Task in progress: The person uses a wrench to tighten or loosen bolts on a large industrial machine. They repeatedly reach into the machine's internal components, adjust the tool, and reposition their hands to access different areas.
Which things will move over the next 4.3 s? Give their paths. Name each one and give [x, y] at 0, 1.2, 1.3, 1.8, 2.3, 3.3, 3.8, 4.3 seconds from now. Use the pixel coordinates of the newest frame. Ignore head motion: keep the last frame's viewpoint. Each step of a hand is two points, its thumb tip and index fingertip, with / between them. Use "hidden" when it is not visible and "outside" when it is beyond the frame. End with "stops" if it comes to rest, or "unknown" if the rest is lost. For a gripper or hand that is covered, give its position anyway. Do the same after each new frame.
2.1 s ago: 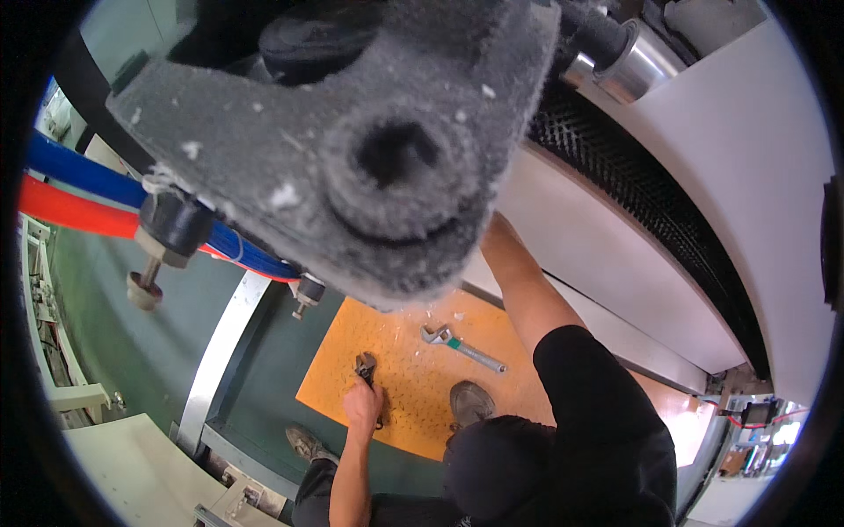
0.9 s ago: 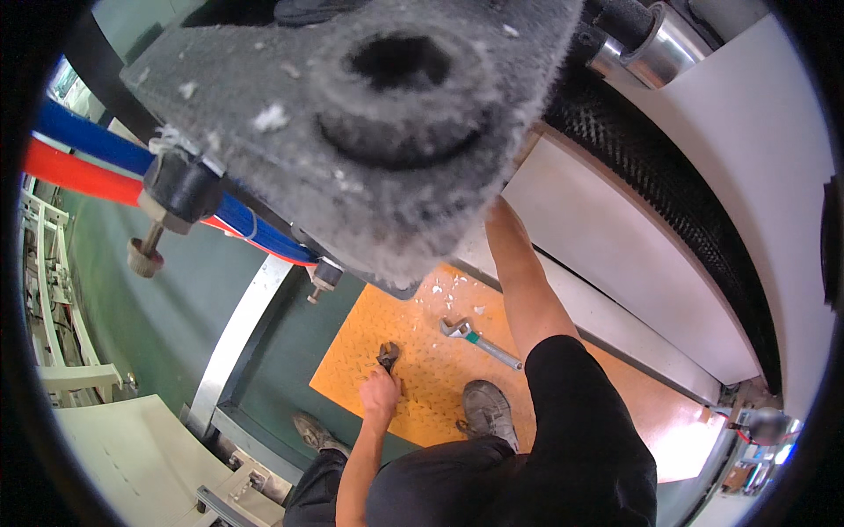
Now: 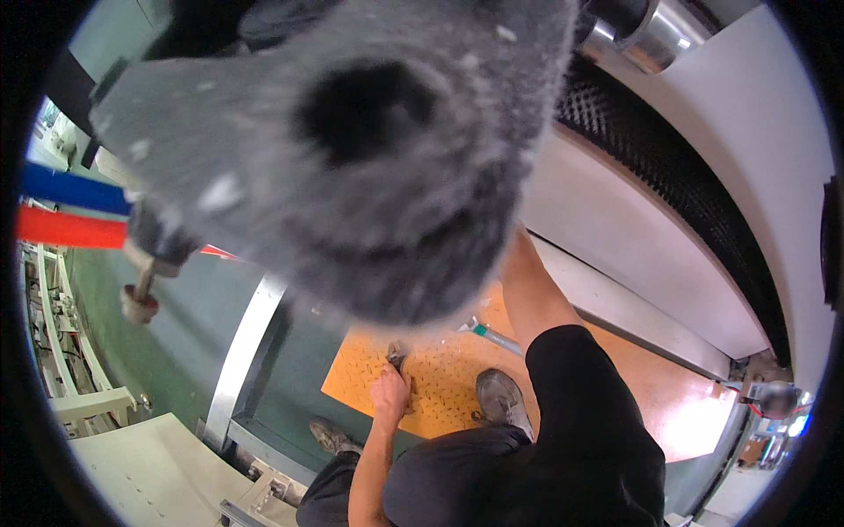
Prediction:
left hand: [402, 373]/[390, 375] [410, 366]/[393, 362] stops
right hand: [447, 185]/[458, 159] [456, 176]/[468, 151] [457, 171]/[462, 159] [451, 182]/[466, 152] [455, 181]/[465, 152] [457, 174]/[470, 146] [450, 183]/[462, 152] [453, 178]/[464, 151]

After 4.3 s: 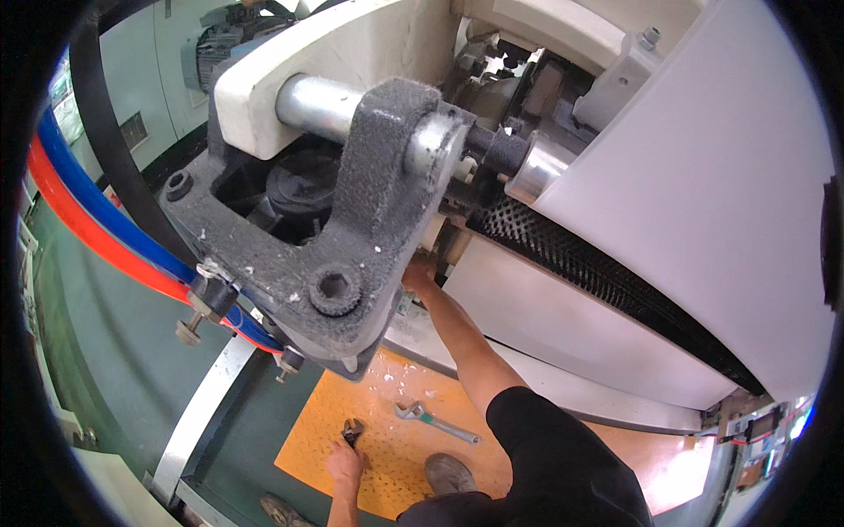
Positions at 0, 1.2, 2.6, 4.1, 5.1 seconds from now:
silver adjustable wrench with green band: [438, 423] [438, 423] [419, 394] [433, 376] [421, 328]
right hand: [398, 284]/[410, 259] [394, 336]/[404, 310] [410, 391]/[408, 393] [434, 384]/[442, 384] [420, 333]/[431, 331]

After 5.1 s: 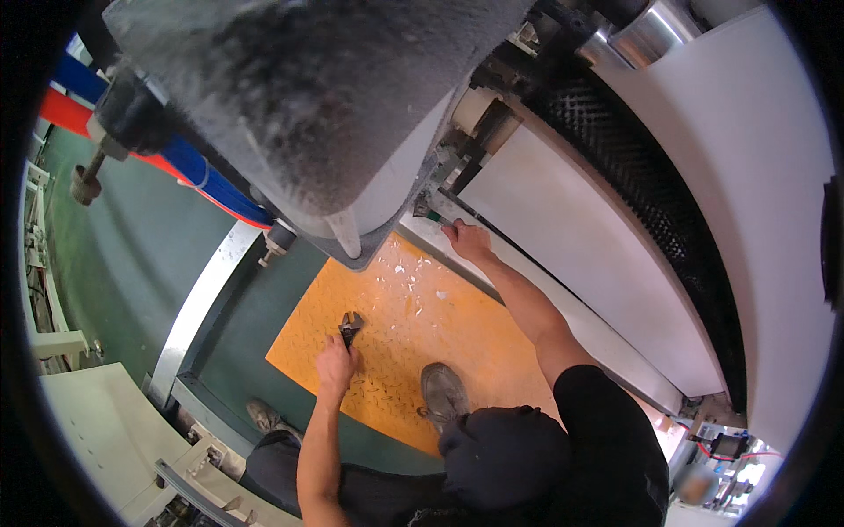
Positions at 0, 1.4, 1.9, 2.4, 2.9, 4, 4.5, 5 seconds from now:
silver adjustable wrench with green band: [446, 223] [430, 244] [435, 240] [441, 216] [425, 258] [426, 290] stops
right hand: [443, 229]/[455, 229] [432, 238]/[445, 237] [437, 236]/[452, 235] [437, 222]/[452, 222] [428, 262]/[443, 262] [429, 298]/[443, 293] stops

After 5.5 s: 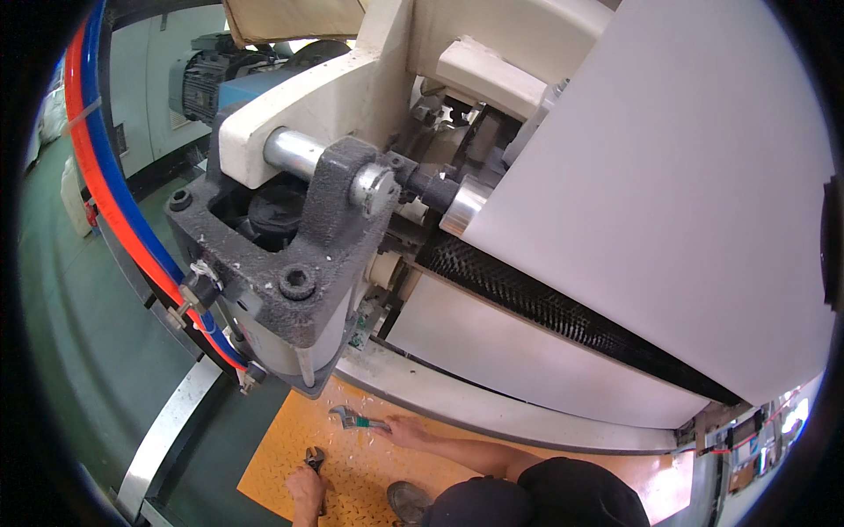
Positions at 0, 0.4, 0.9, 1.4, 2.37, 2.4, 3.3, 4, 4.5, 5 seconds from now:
silver adjustable wrench with green band: [373, 423] [374, 423] [372, 424] [372, 426] [371, 426] [371, 427] [371, 427] [372, 429] [375, 438] [372, 443]
right hand: [376, 430]/[391, 427] [375, 430]/[389, 425] [374, 431]/[389, 426] [374, 434]/[389, 429] [373, 434]/[388, 429] [373, 435]/[388, 429] [373, 436]/[387, 430] [374, 438]/[387, 429] [378, 449]/[396, 445] [375, 448]/[388, 443]

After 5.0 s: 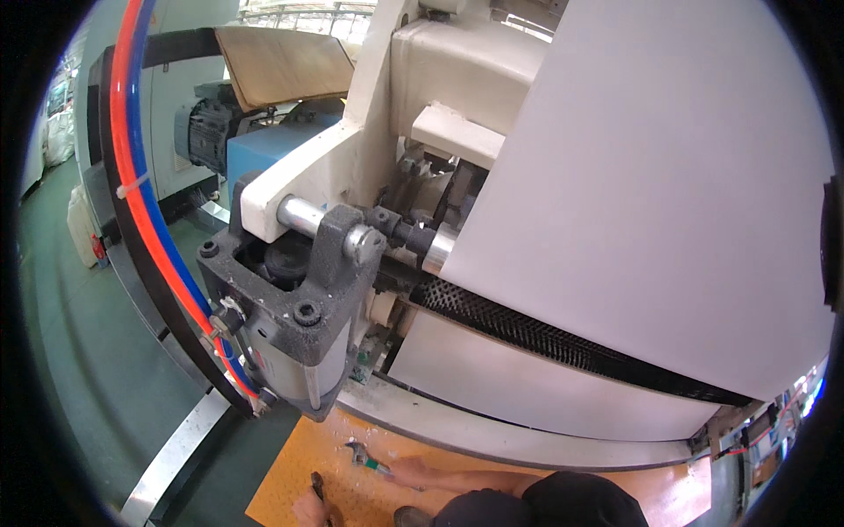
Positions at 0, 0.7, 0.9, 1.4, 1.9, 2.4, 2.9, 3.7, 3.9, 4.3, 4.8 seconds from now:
black adjustable wrench: [319, 493] [369, 484] [379, 470] [379, 439] [385, 438] [366, 474] [348, 504] stops
silver adjustable wrench with green band: [380, 469] [380, 463] [380, 463] [380, 463] [380, 463] [380, 463] [383, 467] [387, 424] [386, 407] [385, 394] [379, 397]
left hand: [327, 499]/[318, 498] [367, 491]/[369, 486] [367, 490]/[368, 486] [358, 486]/[361, 486] [359, 485]/[362, 486] [353, 479]/[358, 479] [317, 484]/[322, 492] [318, 490]/[313, 496] stops
right hand: [384, 475]/[397, 471] [356, 479]/[356, 486] [365, 461]/[365, 468] [379, 434]/[378, 451] [383, 430]/[389, 445] [365, 472]/[371, 475] [385, 474]/[391, 461] [386, 430]/[396, 431] [381, 413]/[392, 412] [377, 399]/[386, 399] [374, 401]/[383, 401]

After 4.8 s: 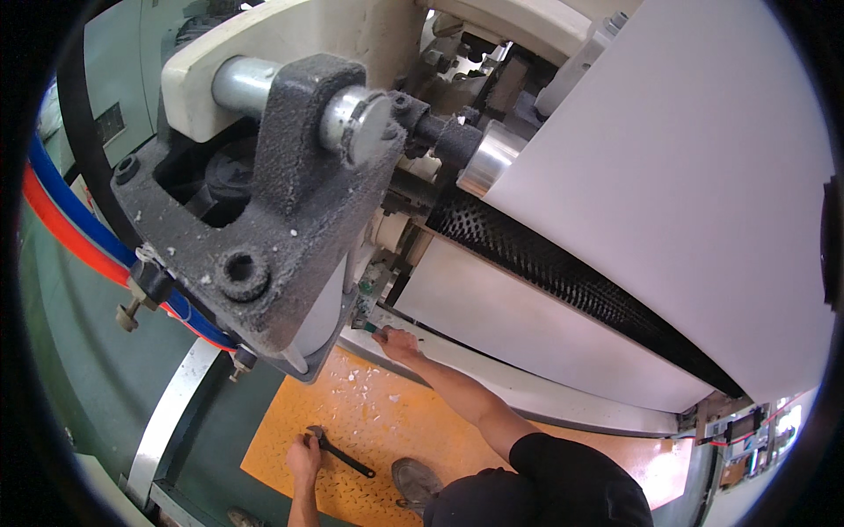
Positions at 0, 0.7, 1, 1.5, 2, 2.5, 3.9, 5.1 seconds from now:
silver adjustable wrench with green band: [380, 333] [371, 346] [374, 336] [379, 326] [379, 329] [378, 320] [383, 406] [387, 415]
right hand: [374, 335]/[384, 335] [369, 348]/[378, 344] [370, 341]/[379, 341] [373, 329]/[384, 328] [374, 335]/[383, 335] [372, 324]/[381, 324] [380, 410]/[388, 402] [379, 380]/[391, 370]

